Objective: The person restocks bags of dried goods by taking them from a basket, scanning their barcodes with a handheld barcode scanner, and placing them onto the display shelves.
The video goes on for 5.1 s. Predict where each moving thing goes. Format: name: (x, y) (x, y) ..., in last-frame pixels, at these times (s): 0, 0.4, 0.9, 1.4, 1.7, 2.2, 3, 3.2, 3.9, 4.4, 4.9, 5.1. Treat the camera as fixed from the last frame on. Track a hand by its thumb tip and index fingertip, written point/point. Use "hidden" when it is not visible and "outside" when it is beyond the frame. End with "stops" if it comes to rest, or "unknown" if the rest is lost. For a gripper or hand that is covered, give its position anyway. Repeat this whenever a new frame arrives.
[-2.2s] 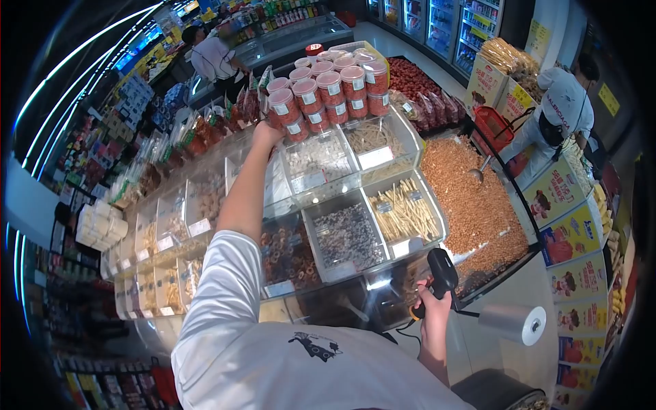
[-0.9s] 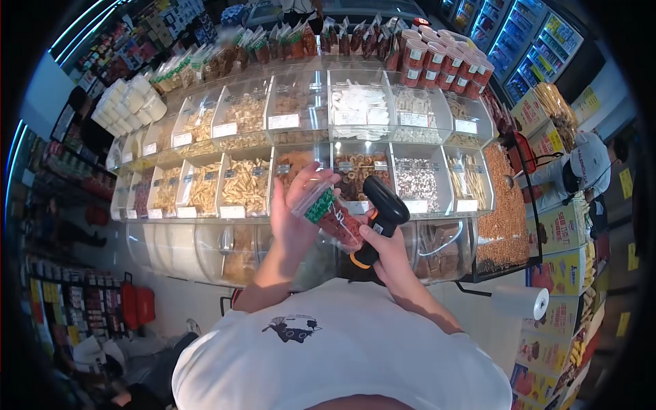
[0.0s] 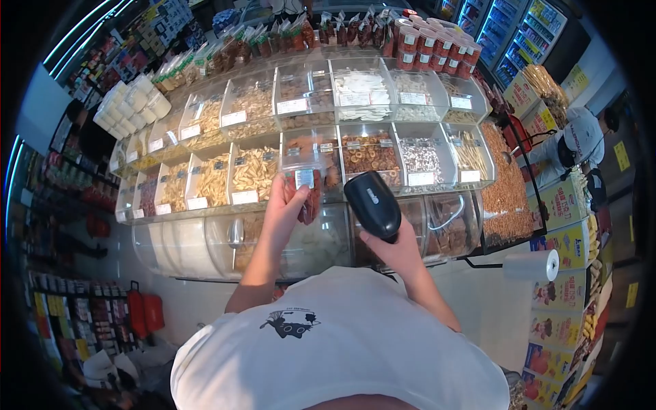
black handheld barcode scanner: (373, 205) (373, 215) (418, 204) (458, 199) (458, 193) (444, 179) (446, 183) (442, 190) (337, 235) (348, 288) (408, 346) (396, 343)
clear bag of red dried berries: (303, 189) (340, 185) (365, 122) (388, 45) (389, 52) stops
left hand: (307, 185)/(304, 174) (343, 192)/(340, 176) (366, 139)/(359, 115) (393, 61)/(381, 45) (391, 64)/(382, 57) (386, 68)/(381, 55) (384, 69)/(371, 51) (389, 96)/(386, 82) (318, 254)/(323, 251) (299, 312)/(298, 310) (303, 347)/(303, 346) (294, 362)/(294, 364)
right hand: (363, 234)/(369, 210) (376, 245)/(374, 217) (419, 230)/(418, 210) (454, 216)/(455, 205) (455, 208)/(455, 201) (445, 195)/(444, 184) (446, 199)/(446, 189) (442, 206)/(442, 195) (341, 258)/(342, 240) (350, 311)/(351, 291) (405, 357)/(408, 352) (407, 362)/(411, 358)

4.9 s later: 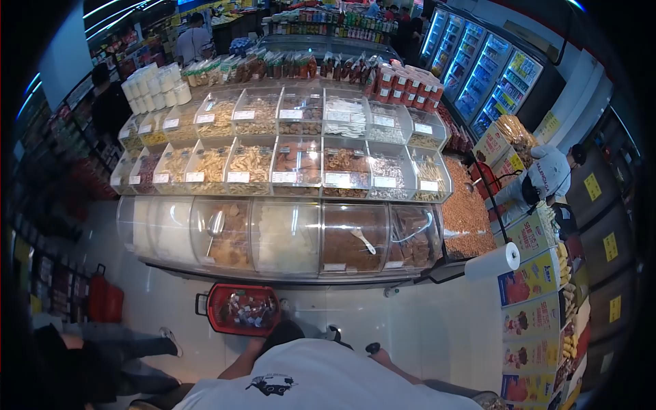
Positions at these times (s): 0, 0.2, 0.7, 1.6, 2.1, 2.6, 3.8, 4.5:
black handheld barcode scanner: (373, 348) (360, 342) (325, 323) (318, 306) (327, 305) (317, 312) (339, 300) (378, 231)
clear bag of red dried berries: hidden hidden hidden hidden hidden (232, 299) (263, 242) (349, 184)
left hand: (264, 342)/(264, 343) (252, 358)/(251, 361) (234, 337)/(236, 339) (251, 339)/(251, 338) (238, 302)/(232, 302) (240, 301)/(238, 299) (255, 226)/(279, 239) (343, 198)/(347, 192)
right hand: (369, 358)/(373, 356) (372, 366)/(377, 364) (321, 334)/(329, 332) (317, 317)/(321, 310) (327, 316)/(329, 307) (313, 322)/(320, 314) (338, 309)/(348, 308) (376, 247)/(380, 236)

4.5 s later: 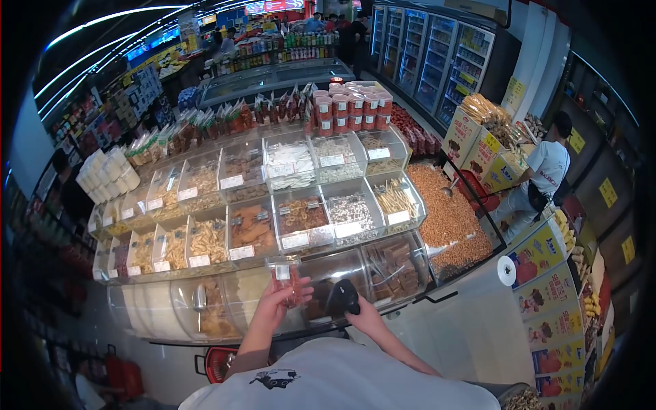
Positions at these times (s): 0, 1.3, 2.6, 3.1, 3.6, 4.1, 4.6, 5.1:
black handheld barcode scanner: (344, 296) (282, 281) (372, 208) (371, 208) (369, 216) (288, 272) (294, 350) (273, 394)
clear bag of red dried berries: (286, 281) (260, 246) (298, 119) (301, 120) (302, 120) (302, 120) (302, 120) hidden
left hand: (290, 287)/(296, 273) (260, 260)/(265, 236) (300, 131)/(295, 118) (302, 131)/(300, 117) (293, 154)/(295, 142) (275, 300)/(280, 295) (185, 342)/(185, 345) unknown
right hand: (346, 314)/(349, 300) (278, 302)/(280, 280) (367, 220)/(369, 215) (366, 220)/(369, 215) (362, 231)/(367, 224) (285, 289)/(289, 277) (293, 368)/(297, 357) outside/(283, 404)

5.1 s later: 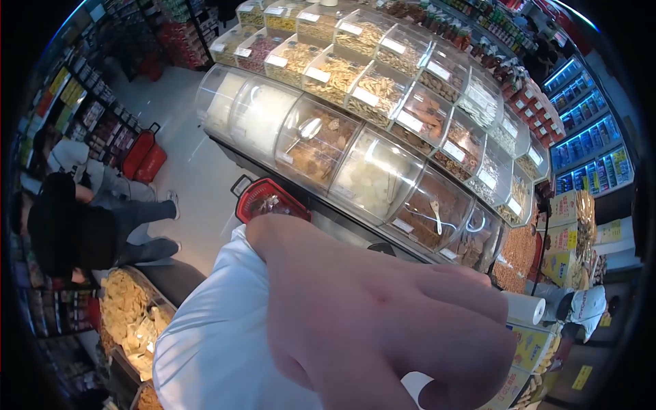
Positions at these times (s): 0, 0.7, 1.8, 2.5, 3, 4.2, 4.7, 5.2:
black handheld barcode scanner: (381, 249) (323, 228) (352, 272) (337, 263) (354, 194) (473, 218) (476, 172) (458, 141)
clear bag of red dried berries: hidden hidden hidden (285, 228) (323, 177) (435, 213) (460, 151) (430, 119)
clear bag of red dried berries: hidden hidden hidden (276, 234) (308, 191) (396, 215) (377, 146) (387, 128)
left hand: (413, 389)/outside (231, 168)/(233, 158) (282, 236)/(277, 225) (273, 238)/(273, 236) (297, 178)/(306, 174) (409, 187)/(420, 182) (393, 122)/(398, 135) (416, 111)/(411, 122)
right hand: (377, 282)/(378, 265) (318, 237)/(327, 234) (346, 280)/(353, 273) (336, 273)/(342, 270) (343, 206)/(349, 203) (451, 230)/(459, 211) (465, 176)/(461, 167) (439, 143)/(438, 142)

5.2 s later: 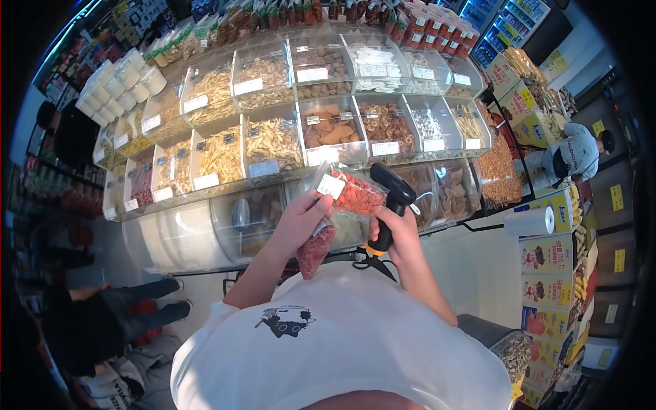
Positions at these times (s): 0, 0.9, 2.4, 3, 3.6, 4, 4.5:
black handheld barcode scanner: (394, 190) (426, 166) (449, 140) (446, 140) (416, 155) (419, 166) (358, 213)
clear bag of red dried berries: (348, 191) (369, 106) (388, 29) stops
clear bag of red dried berries: (315, 247) (350, 149) (383, 57) (386, 120) (386, 193) (371, 204) (299, 193)
left hand: (328, 199)/(331, 210) (362, 110)/(359, 114) (396, 35)/(383, 36) (388, 89)/(391, 95) (391, 161)/(390, 152) (359, 217)/(363, 198) (306, 199)/(302, 179)
right hand: (376, 213)/(373, 205) (426, 186)/(426, 169) (445, 151)/(446, 146) (440, 153)/(442, 150) (403, 175)/(409, 164) (397, 186)/(401, 173) (350, 241)/(354, 220)

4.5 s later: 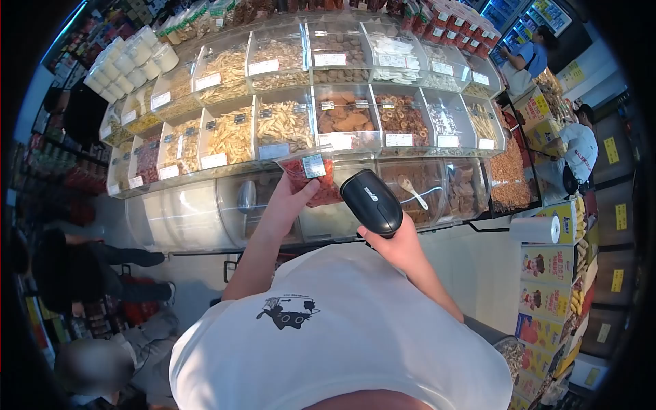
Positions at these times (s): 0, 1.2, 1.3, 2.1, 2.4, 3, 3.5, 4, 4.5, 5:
black handheld barcode scanner: (371, 203) (450, 151) (459, 148) (454, 128) (453, 130) (449, 133) (441, 134) (433, 132) (368, 151) (351, 219)
clear bag of red dried berries: (312, 177) (396, 18) (400, 8) (400, 9) (403, 10) (399, 15) (402, 9) (403, 4) hidden hidden
left hand: (319, 184)/(315, 163) (393, 37)/(386, 22) (397, 24)/(390, 11) (395, 24)/(388, 8) (396, 22)/(392, 14) (391, 26)/(389, 19) (395, 24)/(390, 17) (387, 43)/(385, 29) (304, 250)/(304, 247) (294, 295)/(289, 293)
right hand: (361, 231)/(367, 210) (442, 167)/(446, 158) (450, 163)/(452, 156) (446, 136)/(449, 136) (445, 138)/(449, 138) (440, 144)/(443, 141) (432, 143)/(432, 139) (423, 139)/(422, 134) (372, 173)/(371, 167) (348, 246)/(351, 234)

